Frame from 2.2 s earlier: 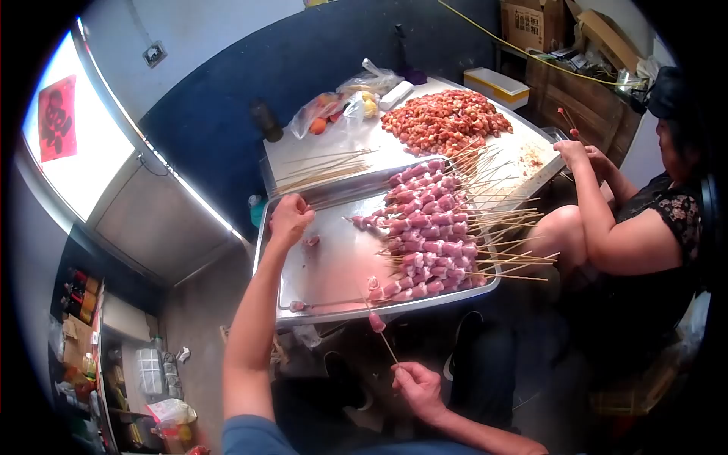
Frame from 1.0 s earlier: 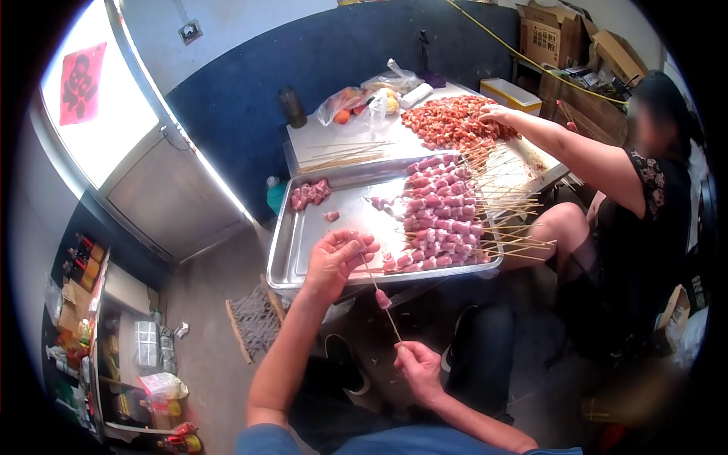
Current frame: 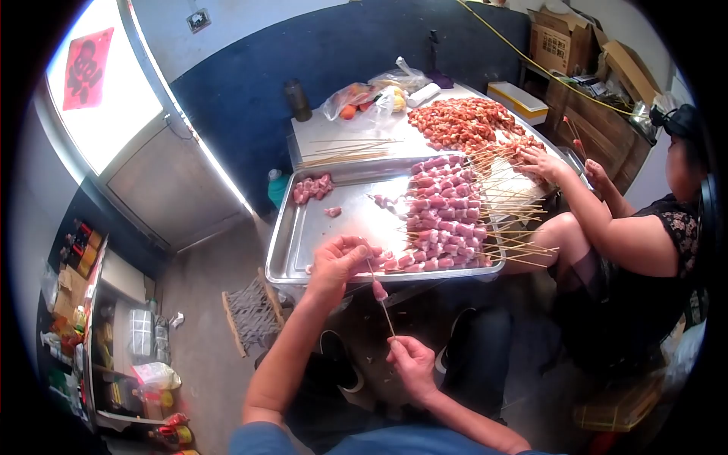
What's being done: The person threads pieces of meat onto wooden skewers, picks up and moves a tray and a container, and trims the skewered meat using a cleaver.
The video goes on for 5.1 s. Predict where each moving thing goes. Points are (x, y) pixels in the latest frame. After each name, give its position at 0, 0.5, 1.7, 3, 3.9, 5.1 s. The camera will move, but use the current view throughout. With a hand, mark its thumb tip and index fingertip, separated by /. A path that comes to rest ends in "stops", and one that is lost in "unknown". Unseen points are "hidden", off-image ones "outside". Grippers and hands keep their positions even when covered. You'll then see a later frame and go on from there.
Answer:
wooden skewer with meat: (380, 292) (384, 280) (379, 298) (388, 297) (371, 277) (377, 284)
piece of raw meat: (366, 253) (385, 274) (377, 294) (389, 294) (371, 275) (376, 282)
piece of raw meat: hidden hidden (330, 199) (386, 270) (364, 252) (370, 260)
left hand: (362, 245)/(363, 242) (382, 267)/(387, 262) (331, 199)/(333, 196) (386, 272)/(393, 272) (342, 211)/(345, 209) (326, 194)/(322, 195)
right hand: (393, 344)/(389, 341) (392, 326)/(387, 323) (395, 347)/(390, 344) (400, 345)/(394, 343) (392, 341)/(387, 338) (399, 344)/(393, 342)

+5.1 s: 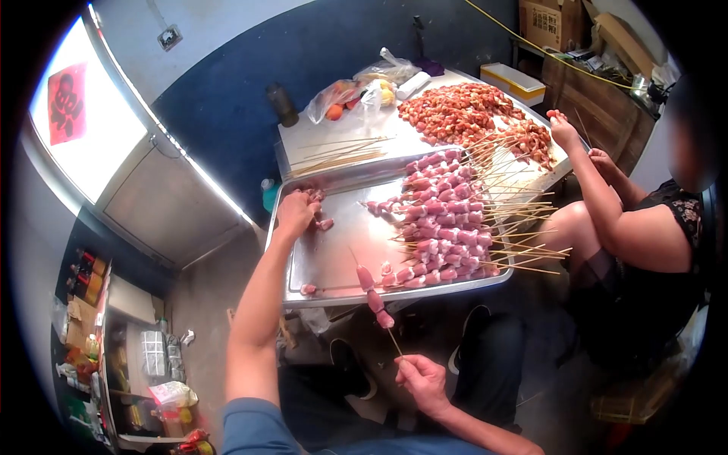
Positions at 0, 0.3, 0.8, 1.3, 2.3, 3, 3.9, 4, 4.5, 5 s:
wooden skewer with meat: (375, 303) (373, 300) (373, 302) (370, 309) (378, 306) (387, 280) (467, 233) (469, 232) (477, 238) (461, 271)
piece of raw meat: (374, 300) (373, 300) (372, 307) (368, 317) (376, 313) (384, 290) hidden hidden hidden hidden
piece of raw meat: (365, 278) (363, 277) (362, 284) (355, 295) (368, 292) (370, 269) hidden hidden hidden hidden
piece of raw meat: (314, 199) (316, 196) (318, 233) (328, 253) (361, 278) (357, 248) hidden hidden hidden hidden
left hand: (316, 206)/(312, 207) (319, 203)/(314, 201) (311, 231)/(317, 225) (320, 250)/(328, 244) (355, 273)/(357, 268) (345, 255)/(370, 244) (323, 273)/(329, 260) stops
right hand: (402, 364)/(396, 361) (403, 364)/(396, 362) (401, 374)/(395, 370) (399, 382)/(394, 378) (405, 378)/(398, 375) (418, 353)/(412, 348) (533, 251)/(533, 248) (538, 248)/(538, 244) (548, 258)/(545, 252) (540, 284)/(537, 278)

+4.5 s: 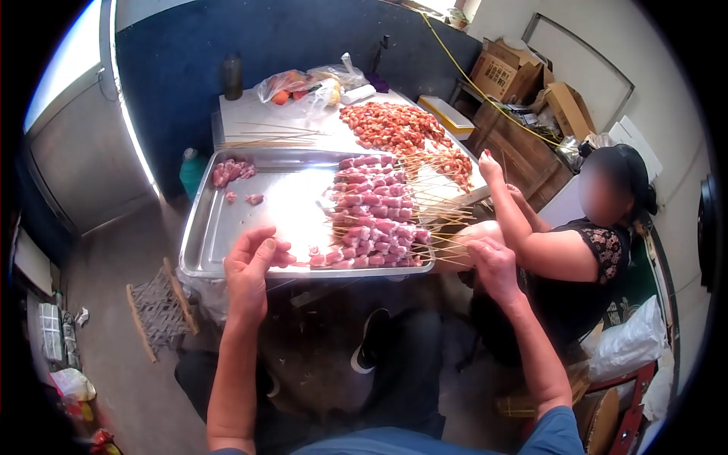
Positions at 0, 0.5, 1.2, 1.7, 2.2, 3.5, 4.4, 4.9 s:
wooden skewer with meat: (403, 233) (385, 261) (375, 262) stops
bunch of wooden skewers: (267, 142) (267, 142) (267, 142) (267, 142) (261, 144) (258, 128) (269, 290) (290, 292)
right hand: (473, 251)/(470, 246) (465, 271)/(464, 265) (375, 170)/(373, 165) (286, 133)/(289, 126) (265, 143)/(271, 133) (259, 123)/(260, 122) (297, 324)/(287, 314) (337, 333)/(315, 342)

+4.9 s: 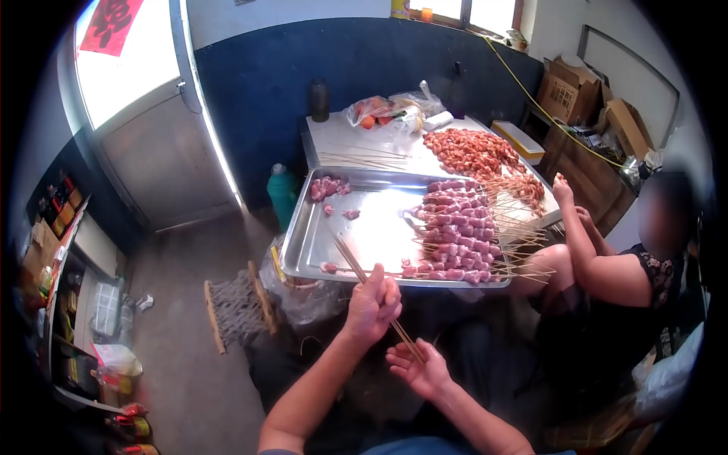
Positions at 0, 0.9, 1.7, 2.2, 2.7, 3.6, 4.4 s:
bunch of wooden skewers: (380, 299) (412, 295) (413, 310) (397, 312) (398, 312) (403, 315) (411, 314)
piece of raw meat: (351, 214) (351, 214) (364, 217) (359, 247) (359, 256) (368, 278) (397, 305)
left hand: (373, 265)/(377, 300) (391, 273)/(388, 265) (370, 211)/(370, 212) (361, 244)/(367, 243) (359, 253)/(364, 251) (372, 271)/(375, 271) (399, 297)/(399, 295)
right hand: (419, 339)/(397, 346) (426, 337)/(421, 339) (424, 350)/(430, 350) (412, 356)/(414, 362) (411, 354)/(413, 359) (409, 358)/(412, 362) (414, 353)/(417, 358)

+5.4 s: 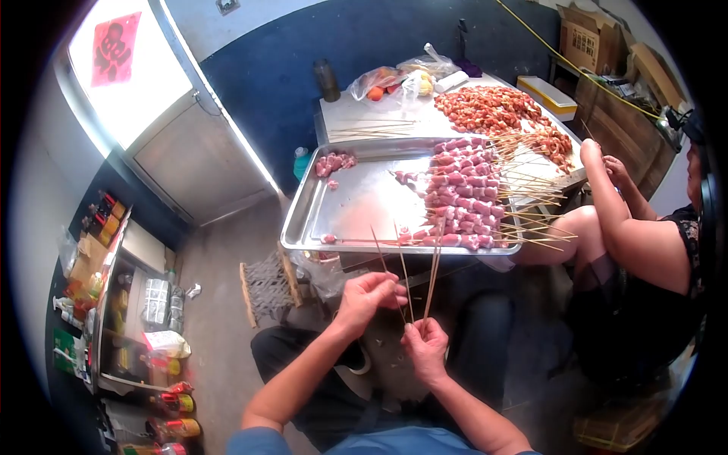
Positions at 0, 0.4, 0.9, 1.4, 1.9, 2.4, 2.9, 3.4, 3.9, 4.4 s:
piece of raw meat: (332, 184) (332, 184) (343, 192) (349, 224) (350, 231) (368, 248) (395, 277) (381, 282) (380, 281) (386, 282)
left hand: (391, 281)/(396, 279) (336, 185)/(331, 186) (347, 189)/(343, 184) (349, 220)/(352, 215) (343, 228)/(346, 225) (360, 240)/(361, 237) (388, 270)/(389, 265) (341, 181)/(345, 177) (356, 161)/(352, 161) (361, 204)/(364, 199)

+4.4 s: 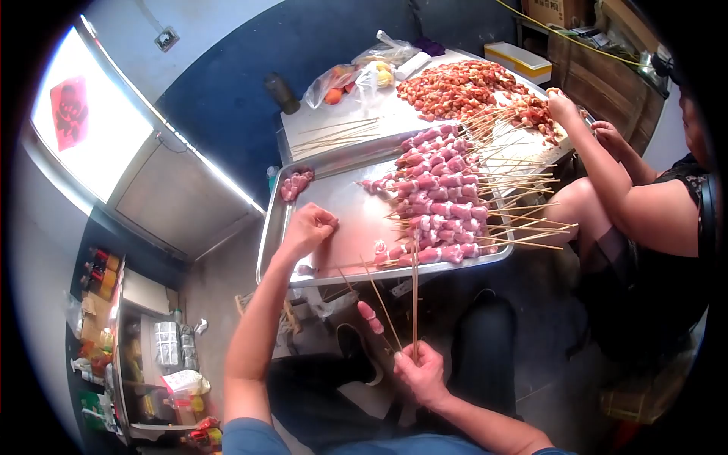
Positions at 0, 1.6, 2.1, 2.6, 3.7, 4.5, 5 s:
piece of raw meat: (377, 325) (377, 324) (380, 322) (377, 323) (380, 325) (386, 331) (390, 334)
piece of raw meat: (366, 311) (367, 310) (370, 307) (368, 308) (371, 309) (379, 316) (384, 320)
piece of raw meat: (332, 224) (321, 232) (333, 251) (326, 251) (349, 278) (358, 304) (373, 300)
left hand: (330, 226)/(333, 220) (316, 230)/(313, 225) (330, 247)/(326, 244) (322, 249)/(319, 247) (343, 271)/(338, 268) (358, 294)/(363, 295) (342, 274)/(347, 268)

